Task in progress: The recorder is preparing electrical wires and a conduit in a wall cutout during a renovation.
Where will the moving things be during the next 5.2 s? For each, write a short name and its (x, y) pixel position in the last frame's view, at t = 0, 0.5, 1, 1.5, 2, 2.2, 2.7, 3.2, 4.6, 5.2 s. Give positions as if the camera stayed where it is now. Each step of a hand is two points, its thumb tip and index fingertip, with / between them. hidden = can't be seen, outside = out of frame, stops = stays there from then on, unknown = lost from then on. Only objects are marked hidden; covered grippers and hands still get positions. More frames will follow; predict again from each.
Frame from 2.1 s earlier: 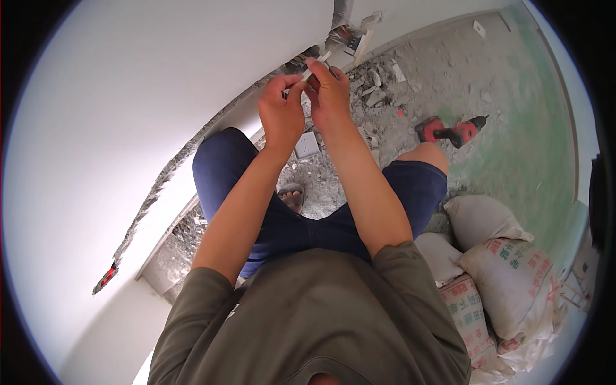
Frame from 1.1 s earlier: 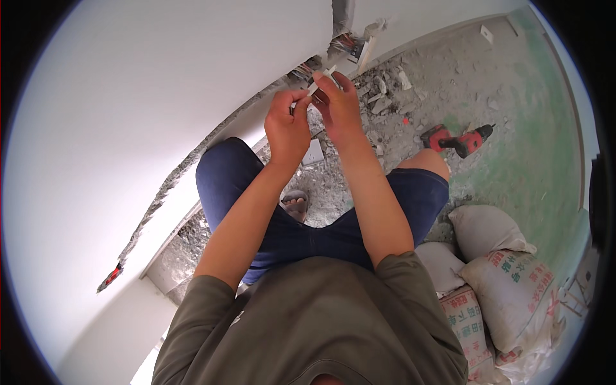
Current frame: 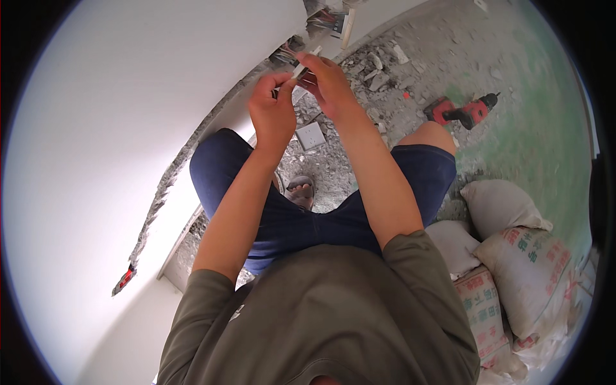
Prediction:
yellow-handled screwdriver: (274, 93) (285, 96) (284, 94) (290, 94) (282, 95) (298, 85) (267, 134) hidden hidden hidden
left hand: (292, 81)/(291, 78) (301, 83)/(298, 80) (299, 76)/(294, 72) (303, 82)/(300, 79) (302, 84)/(288, 76) (313, 92)/(285, 75) (310, 87)/(284, 74) (308, 87)/(285, 75) (300, 82)/(285, 77) (298, 76)/(286, 71)
right hand: (302, 56)/(299, 57) (310, 53)/(306, 56) (307, 50)/(304, 58) (312, 56)/(311, 60) (333, 60)/(322, 57) (325, 67)/(323, 57) (327, 69)/(323, 62) (335, 62)/(318, 64) (323, 58)/(318, 51) (332, 52)/(328, 46)

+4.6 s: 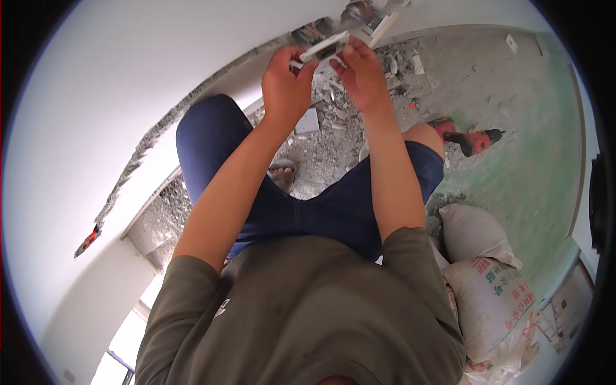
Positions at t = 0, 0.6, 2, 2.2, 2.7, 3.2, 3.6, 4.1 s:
square socket cover plate: (307, 121) (307, 121) hidden (312, 132) (314, 122) (390, 74) (358, 69) (343, 60)
left hand: (315, 65)/(301, 56) (316, 58)/(305, 50) (314, 45)/(316, 67) (313, 48)/(314, 66) (310, 50)/(315, 63) (311, 53)/(311, 72) (314, 53)/(314, 71) (312, 58)/(319, 71)
right hand: (346, 47)/(343, 39) (358, 44)/(356, 37) (315, 111)/(315, 110) (314, 116)/(316, 118) (318, 116)/(319, 117) (400, 95)/(403, 92) (366, 90)/(376, 79) (333, 82)/(343, 67)

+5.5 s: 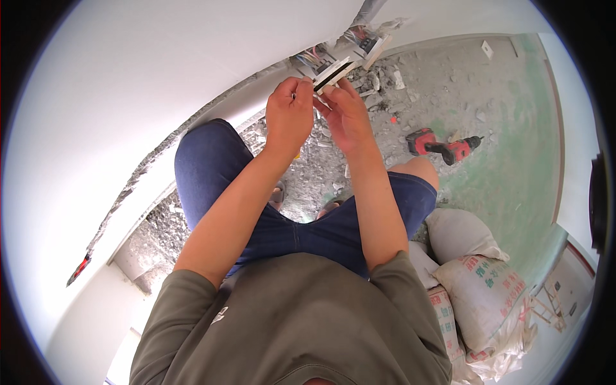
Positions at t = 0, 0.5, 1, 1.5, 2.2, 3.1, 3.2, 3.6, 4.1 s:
white wired socket base: (329, 70) (328, 69) (327, 69) (329, 71) (318, 70) (311, 72) (326, 72) (323, 74) (322, 66)
square socket cover plate: (336, 77) (334, 77) (332, 74) (332, 76) (319, 76) (315, 79) (331, 76) stops
left hand: (306, 81)/(311, 95) (301, 84)/(311, 88) (317, 91)/(308, 84) (322, 87)/(307, 87) (309, 89)/(298, 87) (314, 94)/(304, 93) (317, 92)/(307, 91) (318, 93)/(309, 92) (316, 98)/(318, 94)
right hand: (328, 88)/(328, 71) (325, 86)/(324, 71) (327, 82)/(321, 75) (351, 71)/(337, 61) (392, 91)/(403, 70) (364, 83)/(368, 57) (363, 84)/(364, 64) (325, 67)/(323, 66) (306, 89)/(348, 60)

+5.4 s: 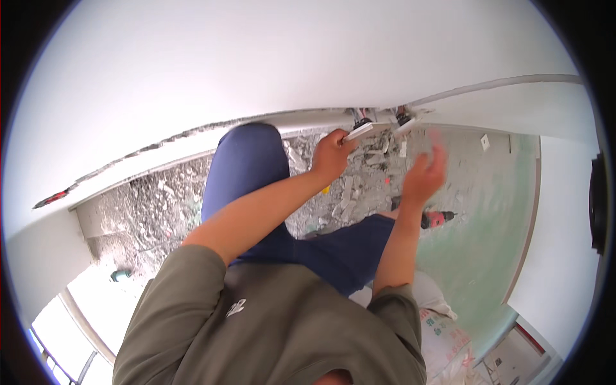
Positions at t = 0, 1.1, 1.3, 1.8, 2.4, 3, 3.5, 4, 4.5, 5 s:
left hand: (354, 143)/(349, 142) (344, 144)/(344, 142) (348, 145)/(344, 143) (351, 144)/(351, 138) (351, 145)/(349, 137) (347, 136)/(343, 128) (346, 136)/(341, 131) stops
right hand: (412, 154)/(417, 131) (369, 153)/(381, 128) (372, 152)/(382, 127) (394, 151)/(407, 119) (361, 147)/(372, 123) (378, 131)/(369, 125) (372, 136)/(365, 132) (354, 133)/(363, 123) (350, 122)/(355, 124) (359, 123)/(355, 120)

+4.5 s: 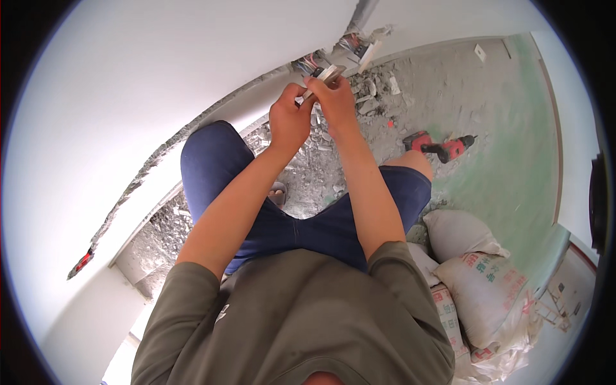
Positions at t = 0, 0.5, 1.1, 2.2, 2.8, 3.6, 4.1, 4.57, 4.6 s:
white wired socket base: (321, 77) (321, 80) (315, 78) (323, 77) (324, 76) (317, 63) (318, 66) (326, 68) (324, 69)
square socket cover plate: (327, 82) (322, 83) (318, 83) (329, 80) (330, 79) (316, 73) (314, 75) (322, 77) (320, 77)
yellow-handled screwdriver: hidden hidden (297, 145) (336, 55) (332, 57) (398, 99) (302, 144) (298, 139) (299, 137)
left hand: (314, 96)/(305, 98) (309, 97)/(303, 94) (302, 99)/(295, 93) (312, 79)/(324, 82) (313, 79)/(324, 82) (297, 64)/(319, 88) (302, 68)/(309, 87) (311, 78)/(312, 89) (309, 78)/(310, 88)
right hand: (310, 78)/(320, 77) (317, 74)/(318, 74) (321, 87)/(328, 81) (342, 56)/(342, 50) (336, 54)/(338, 51) (416, 107)/(402, 101) (305, 153)/(299, 149) (299, 143)/(304, 144) (299, 142)/(304, 143)

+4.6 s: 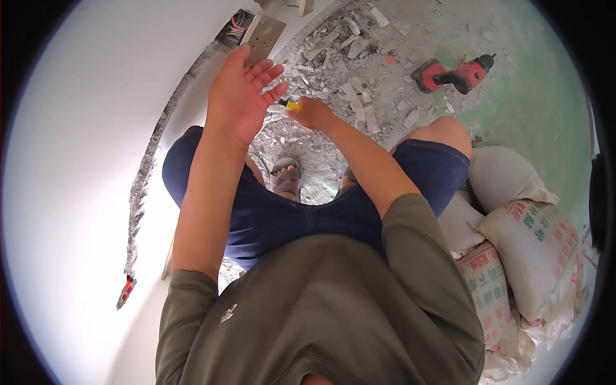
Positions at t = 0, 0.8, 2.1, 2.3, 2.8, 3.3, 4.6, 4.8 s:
white wired socket base: (250, 31) (244, 42) (244, 42) (249, 42) (258, 26) (261, 25) (270, 47) hidden
square socket cover plate: (263, 39) (261, 47) (261, 47) (268, 43) (278, 25) (282, 24) hidden hidden
yellow-handled screwdriver: (291, 105) (279, 86) (340, 106) (314, 114) (240, 66) (314, 83) (246, 31) (244, 41)
left hand: (244, 48)/(259, 56) (280, 103)/(292, 105) (268, 89)/(261, 86) (270, 80)/(255, 75) (278, 68)/(268, 68) (278, 66)/(267, 71) (304, 88)/(275, 69) (303, 85)/(287, 85)
right hand: (292, 110)/(299, 109) (286, 84)/(283, 82) (331, 108)/(339, 97) (316, 123)/(311, 119) (248, 112)/(251, 100) (322, 94)/(324, 76) (255, 39)/(252, 27) (251, 48)/(248, 34)

